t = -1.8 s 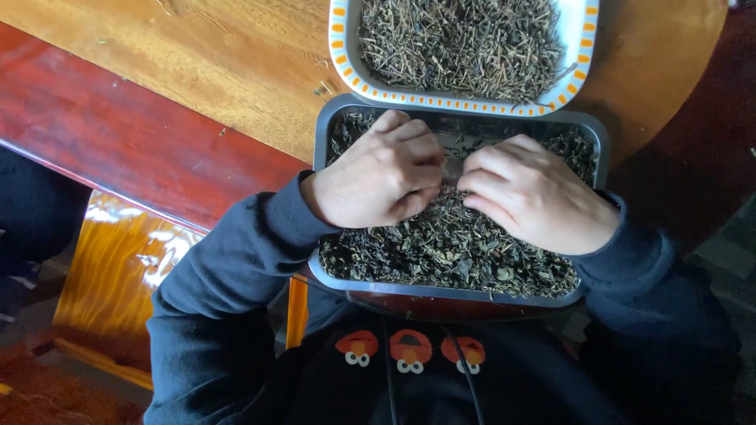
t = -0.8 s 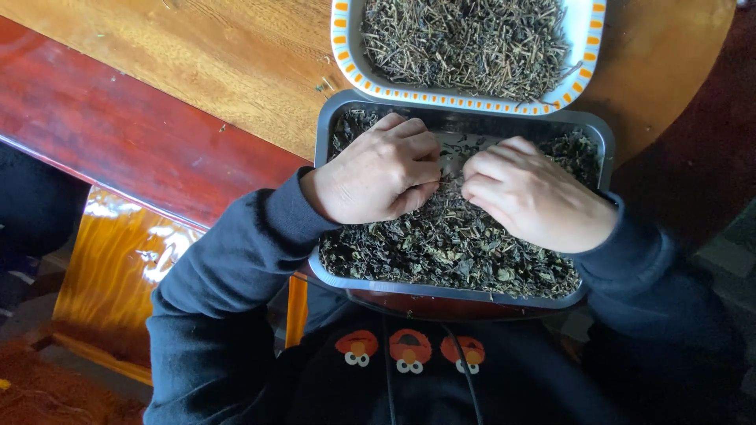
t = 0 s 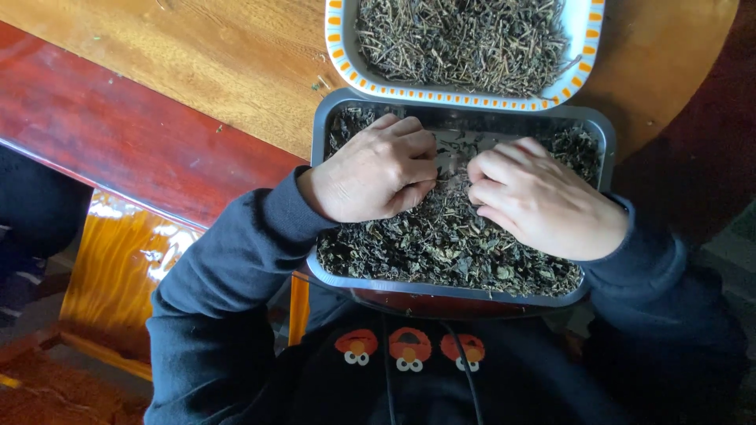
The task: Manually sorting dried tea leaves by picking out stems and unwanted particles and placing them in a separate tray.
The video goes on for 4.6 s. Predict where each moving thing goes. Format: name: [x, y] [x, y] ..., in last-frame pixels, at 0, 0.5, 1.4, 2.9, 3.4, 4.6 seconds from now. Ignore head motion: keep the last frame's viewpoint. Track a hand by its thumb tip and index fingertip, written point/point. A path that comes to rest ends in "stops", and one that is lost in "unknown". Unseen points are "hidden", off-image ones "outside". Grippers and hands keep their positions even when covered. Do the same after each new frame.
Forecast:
left hand: [431, 180]/[414, 182] [431, 181]/[417, 181] [436, 190]/[431, 190] [433, 172]/[461, 175] [425, 147]/[435, 132] [412, 153]/[433, 142]
right hand: [485, 212]/[481, 200] [487, 198]/[491, 194] [525, 139]/[521, 100] [551, 125]/[544, 104] [537, 170]/[538, 161] [522, 165]/[531, 172]

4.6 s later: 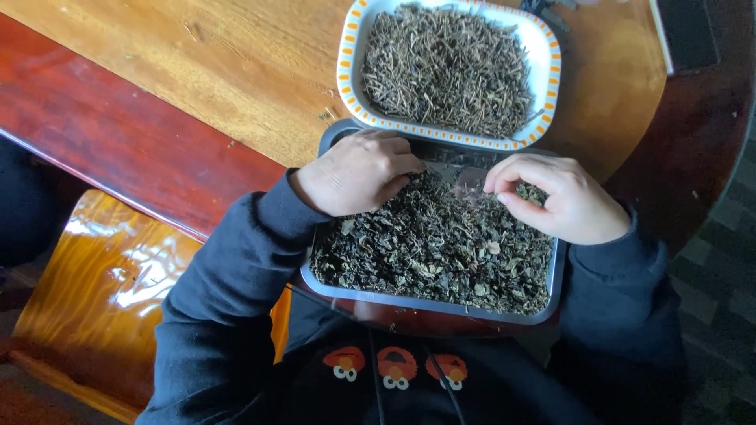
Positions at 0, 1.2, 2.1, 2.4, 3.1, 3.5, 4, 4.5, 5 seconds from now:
left hand: [404, 180]/[422, 171] [409, 183]/[406, 177] [404, 180]/[418, 174] [405, 183]/[409, 173] [405, 185]/[407, 175] [416, 220]/[415, 209] [436, 236]/[445, 228] [440, 224]/[441, 225] [410, 190]/[408, 199]
right hand: [496, 193]/[504, 199] [443, 191]/[434, 187] [458, 230]/[459, 211] [463, 231]/[461, 224] [465, 210]/[456, 211] [467, 207]/[457, 201] [446, 220]/[445, 218] [435, 221]/[443, 218] [462, 215]/[454, 202]

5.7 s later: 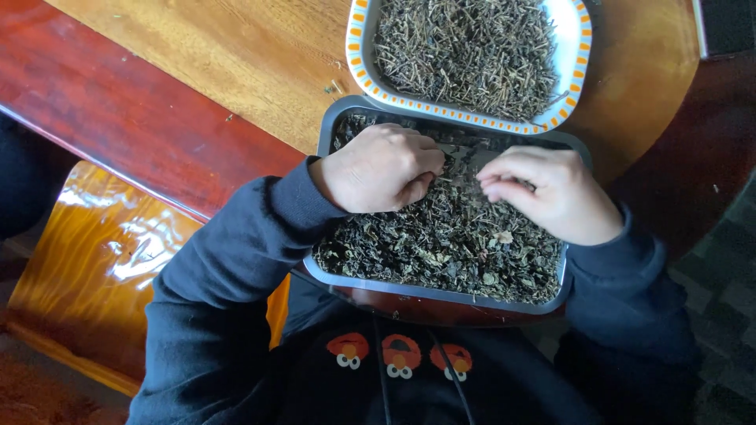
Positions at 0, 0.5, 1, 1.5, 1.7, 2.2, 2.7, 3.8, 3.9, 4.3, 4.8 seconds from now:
left hand: [427, 177]/[423, 180] [424, 177]/[423, 178] [424, 176]/[423, 177] [422, 173]/[421, 177] [422, 173]/[420, 178] [424, 177]/[424, 179] [423, 177]/[421, 179] [433, 166]/[431, 167] [423, 115]/[419, 117] [374, 184]/[381, 123] [410, 176]/[432, 161]
right hand: [487, 186]/[482, 185] [496, 196]/[484, 192] [548, 132]/[531, 136] [480, 217]/[481, 215] [480, 212]/[485, 212] [505, 184]/[505, 181] [492, 172]/[489, 172] [560, 116]/[562, 83] [544, 128]/[539, 102] [547, 221]/[544, 165] [491, 200]/[475, 176]

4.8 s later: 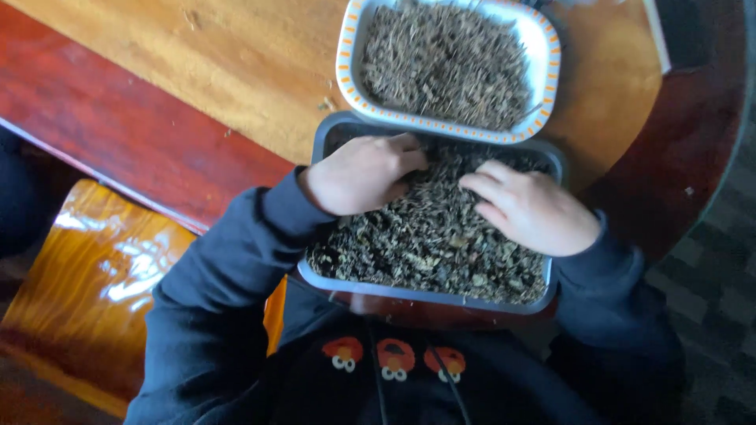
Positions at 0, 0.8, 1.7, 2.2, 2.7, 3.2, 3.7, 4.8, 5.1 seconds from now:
left hand: [401, 185]/[420, 171] [402, 217]/[409, 207] [411, 212]/[399, 200] [410, 209]/[410, 200] [408, 208]/[409, 215] [397, 223]/[396, 216] [408, 197]/[420, 196] [405, 188]/[407, 195] [403, 178]/[403, 185]
right hand: [477, 206]/[461, 183] [454, 219]/[448, 206] [475, 255]/[479, 256] [471, 248]/[478, 251] [468, 207]/[472, 209] [472, 165]/[469, 168] [429, 222]/[426, 215] [500, 140]/[499, 136] [445, 197]/[442, 180]

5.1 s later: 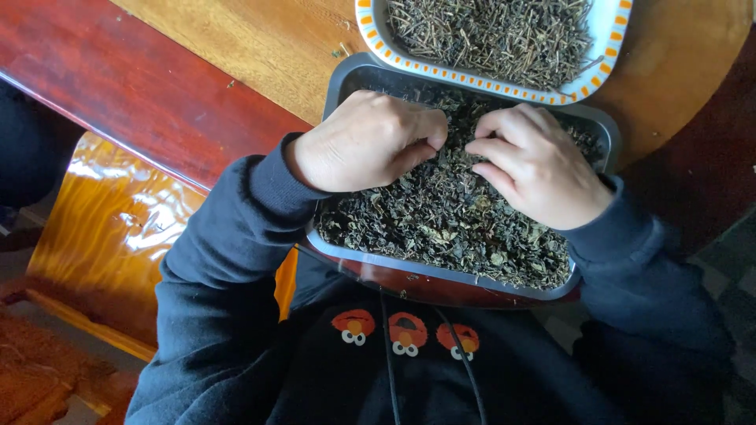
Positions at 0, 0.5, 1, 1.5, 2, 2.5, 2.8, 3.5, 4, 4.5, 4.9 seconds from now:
left hand: [429, 143]/[429, 152] [430, 146]/[430, 152] [425, 214]/[412, 199] [423, 205]/[420, 194] [423, 195]/[417, 193] [425, 199]/[419, 194] [425, 191]/[417, 190] [421, 181]/[416, 187] [422, 185]/[419, 182] [398, 323]/[397, 315] [405, 313]/[408, 277]
right hand: [474, 166]/[473, 146] [495, 156]/[500, 161] [500, 180]/[479, 196] [465, 212]/[466, 205] [494, 172]/[493, 175] [453, 235]/[452, 227] [535, 121]/[529, 129] [414, 251]/[412, 252] [502, 159]/[499, 140] [467, 282]/[473, 276] [472, 279]/[479, 276]

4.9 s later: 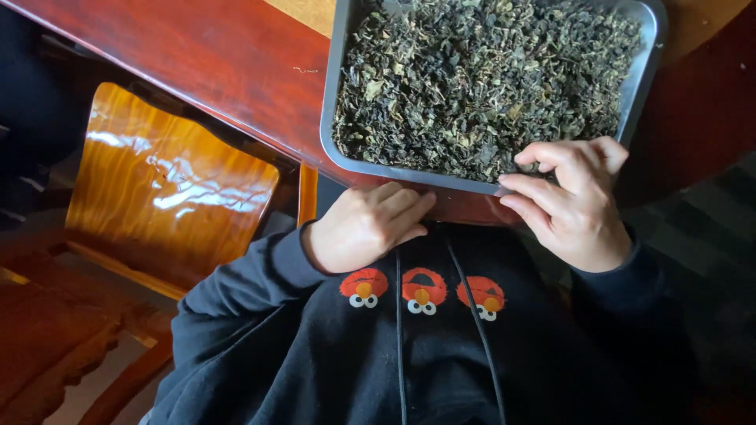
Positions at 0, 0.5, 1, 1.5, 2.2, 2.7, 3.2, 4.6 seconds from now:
left hand: [428, 230]/[431, 193] [420, 204]/[434, 191] [424, 214]/[431, 189] [427, 211]/[435, 204] [431, 217]/[423, 222] [469, 58]/[484, 58] [491, 97]/[493, 96] [479, 96]/[476, 98]
right hand: [497, 190]/[505, 185] [504, 185]/[505, 189] [507, 180]/[506, 188] [572, 207]/[576, 202] [500, 193]/[506, 185] [505, 192]/[505, 192] [513, 177]/[513, 189] [504, 203]/[510, 187]

